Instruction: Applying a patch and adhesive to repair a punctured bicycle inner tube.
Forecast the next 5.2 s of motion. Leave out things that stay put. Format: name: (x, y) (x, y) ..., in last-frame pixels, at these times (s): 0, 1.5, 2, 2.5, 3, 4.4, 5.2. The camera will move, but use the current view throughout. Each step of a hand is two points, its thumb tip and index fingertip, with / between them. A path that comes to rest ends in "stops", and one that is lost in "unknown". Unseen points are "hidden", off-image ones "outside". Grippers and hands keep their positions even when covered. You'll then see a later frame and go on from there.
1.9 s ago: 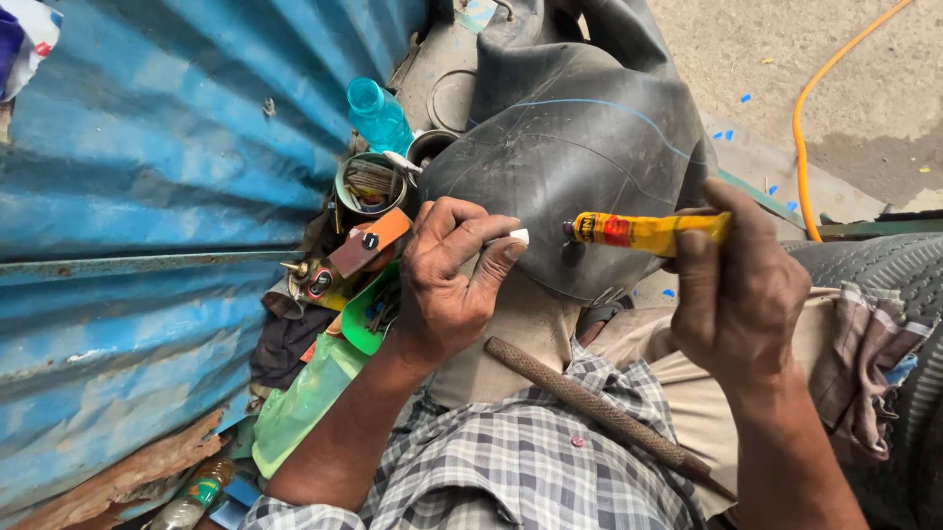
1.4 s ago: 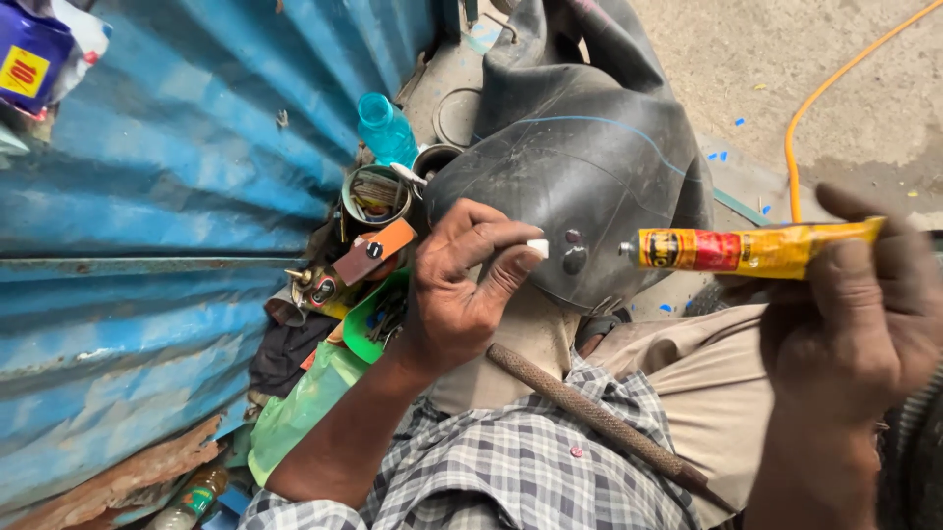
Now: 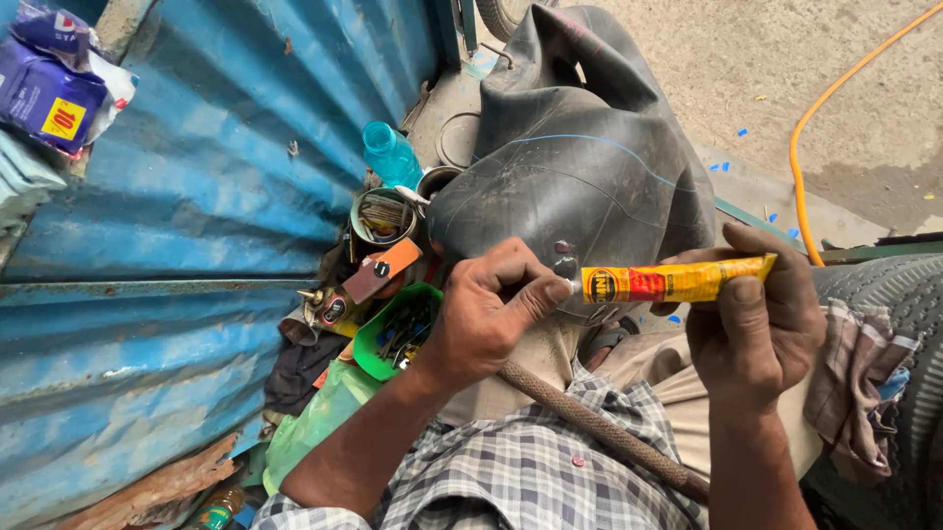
yellow adhesive tube: (673, 281) (668, 268) (663, 268) (552, 298) (395, 323) (411, 315) (411, 315)
small white tube cap: (569, 286) (578, 266) (577, 268) (458, 322) (370, 350) (389, 332) (389, 332)
left hand: (567, 288)/(555, 300) (591, 292)/(579, 226) (576, 276)/(568, 262) (508, 344)/(512, 277) (383, 345)/(372, 327) (503, 289)/(517, 287) (501, 287)/(515, 292)
right hand: (749, 284)/(734, 242) (734, 264)/(707, 238) (730, 263)/(704, 230) (608, 286)/(601, 250) (668, 292)/(665, 288) (551, 299)/(565, 247) (580, 289)/(591, 238)

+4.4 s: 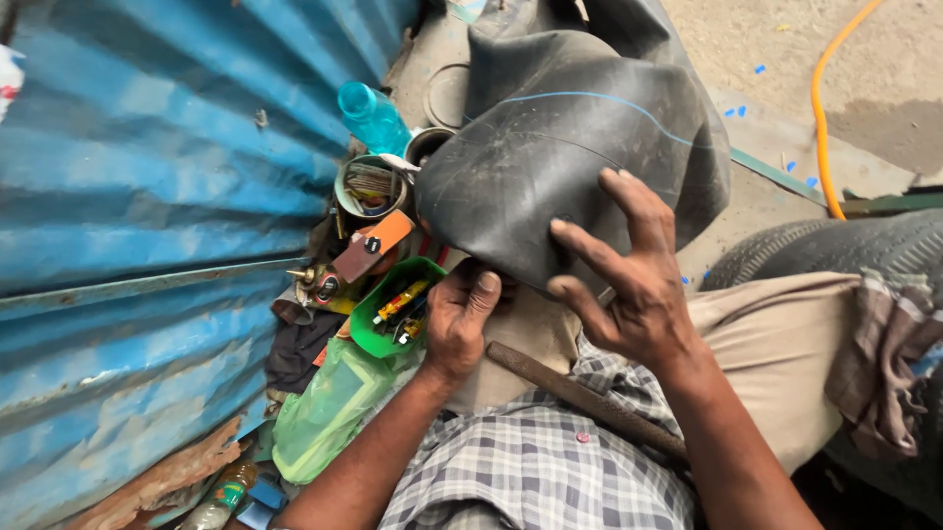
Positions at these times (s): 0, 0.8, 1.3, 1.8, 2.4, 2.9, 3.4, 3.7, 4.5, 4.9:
black rubber inner tube: (575, 159) (576, 160) (578, 162) (574, 162) (568, 165) (577, 169) (570, 168) (563, 172) (529, 179) (330, 256)
left hand: (494, 276)/(511, 271) (494, 272)/(510, 275) (493, 267)/(507, 268) (494, 268)/(511, 271) (498, 269)/(510, 271) (498, 270)/(508, 268) (500, 270)/(509, 268) (498, 269)/(509, 267) (484, 270)/(493, 268) (390, 268)/(380, 247)
right hand: (546, 286)/(558, 229) (576, 274)/(587, 217) (562, 289)/(571, 243) (549, 293)/(563, 239) (554, 299)/(564, 244) (540, 282)/(551, 228) (547, 290)/(562, 238) (539, 280)/(550, 227) (552, 269)/(567, 217) (548, 295)/(559, 255)

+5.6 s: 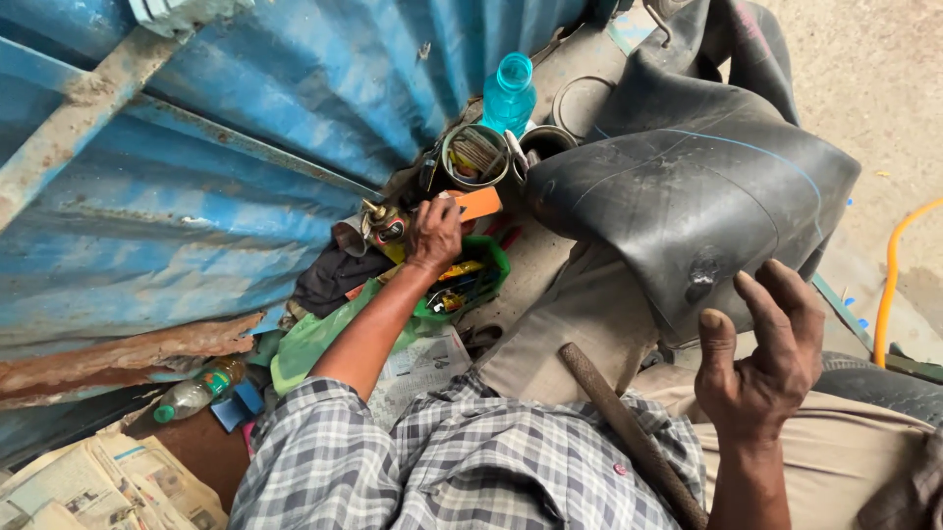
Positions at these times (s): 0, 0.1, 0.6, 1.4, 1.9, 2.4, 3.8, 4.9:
round blue-backed repair patch: (449, 200) (446, 199) (603, 281) (581, 290) (567, 283) (617, 302) (666, 304) (822, 380)
left hand: (458, 217)/(458, 209) (440, 198)/(439, 199) (591, 270)/(598, 283) (568, 276)/(580, 257) (551, 268)/(563, 252) (594, 285)/(596, 265) (573, 251)/(586, 241) (463, 215)/(455, 179)
right hand: (704, 306)/(740, 284) (720, 307)/(758, 286) (620, 308)/(641, 270) (625, 303)/(640, 242) (588, 301)/(617, 236) (603, 311)/(642, 239) (686, 304)/(710, 275) (837, 398)/(866, 377)

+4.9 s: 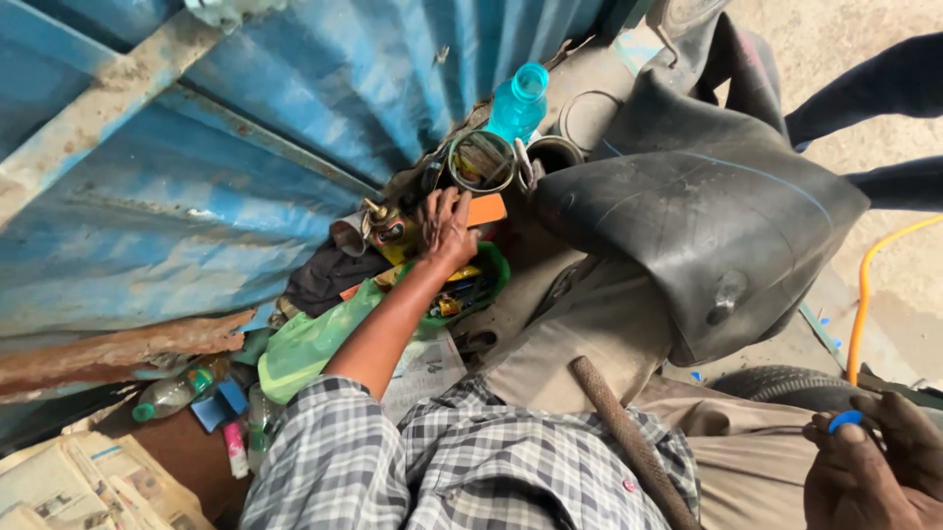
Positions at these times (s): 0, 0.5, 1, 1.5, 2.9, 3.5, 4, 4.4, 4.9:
round blue-backed repair patch: (846, 423) (849, 440) (850, 480) (822, 468) (812, 467) (800, 472) (800, 479) stops
round grey container lid: (592, 121) (592, 121) (592, 121) (602, 116) (600, 155) stops
left hand: (476, 232)/(470, 196) (539, 175)/(534, 158) (580, 180)/(595, 119) (588, 178)/(599, 121) (583, 161)/(582, 155) (585, 154)/(594, 159) (588, 154)/(586, 156) (592, 149)/(598, 150) (588, 158)/(583, 158)
right hand: (858, 440)/(887, 421) (866, 445)/(880, 430) (882, 475)/(886, 454) (852, 462)/(852, 443) (835, 457)/(832, 438) (822, 460)/(820, 439) (822, 462)/(820, 447) (827, 461)/(824, 449) (819, 463)/(816, 452)

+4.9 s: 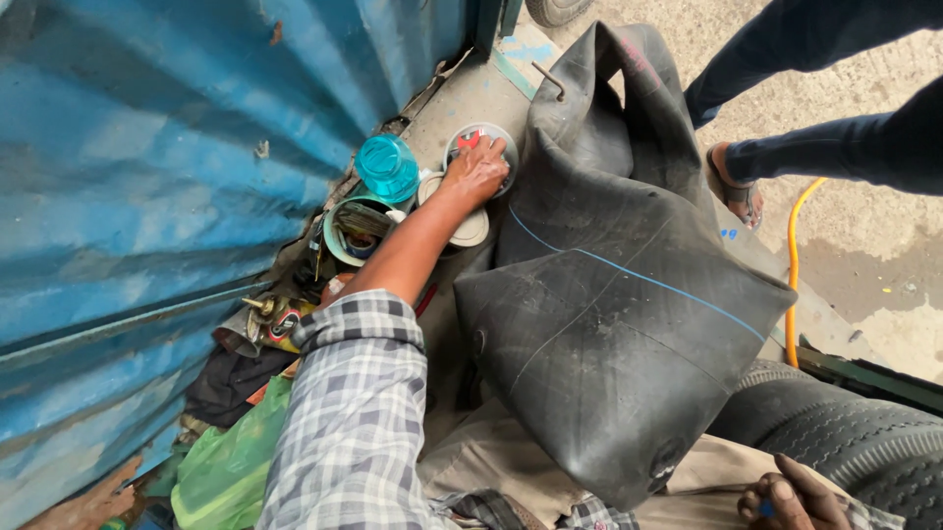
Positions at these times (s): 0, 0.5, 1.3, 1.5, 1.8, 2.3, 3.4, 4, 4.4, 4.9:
round blue-backed repair patch: (768, 508) (762, 502) (756, 503) (755, 499) (749, 500) (747, 494) (739, 483) (740, 487) outside hidden
pink plastic packet: hidden hidden hidden hidden hidden hidden hidden (552, 72) (827, 13) hidden
left hand: (497, 172)/(493, 172) (502, 157)/(499, 146) (495, 180)/(489, 179) (497, 175)/(491, 174) (494, 163)/(495, 158) (495, 159)/(506, 149) (490, 158)/(491, 153) (505, 66)/(508, 67) outside unknown
right hand: (787, 487)/(785, 471) (783, 483)/(780, 463) (775, 485)/(771, 462) (773, 482)/(768, 463) (765, 485)/(763, 461) (765, 476)/(764, 457) (752, 466)/(755, 441) (755, 466)/(758, 443) outside/(772, 494) outside

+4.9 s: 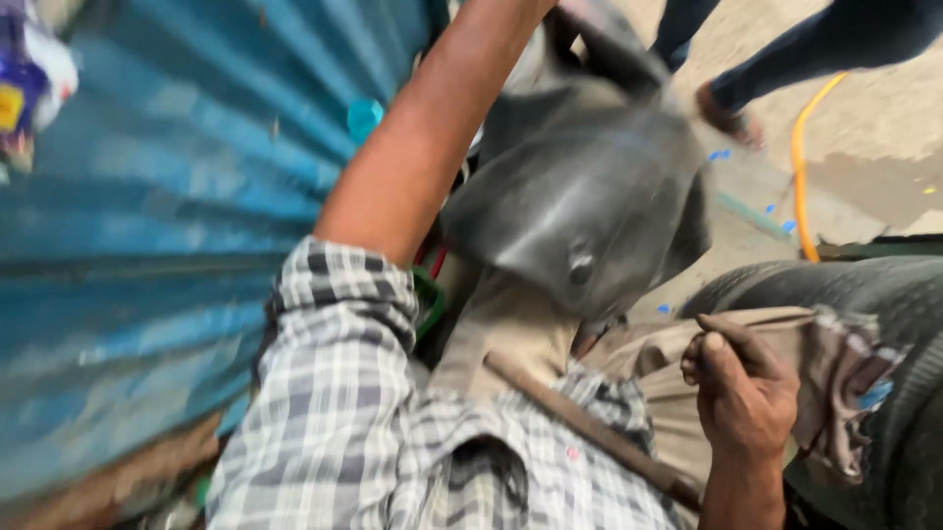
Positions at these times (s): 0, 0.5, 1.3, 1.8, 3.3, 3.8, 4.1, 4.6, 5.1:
round blue-backed repair patch: hidden hidden hidden hidden hidden hidden outside (625, 322) (570, 341)
folded wad of banknotes: hidden hidden (514, 349) (521, 302) hidden hidden hidden (437, 476) (437, 476)
right hand: (716, 343)/(713, 319) (467, 513)/(436, 488) (536, 374)/(524, 353) (554, 322)/(549, 291) unknown

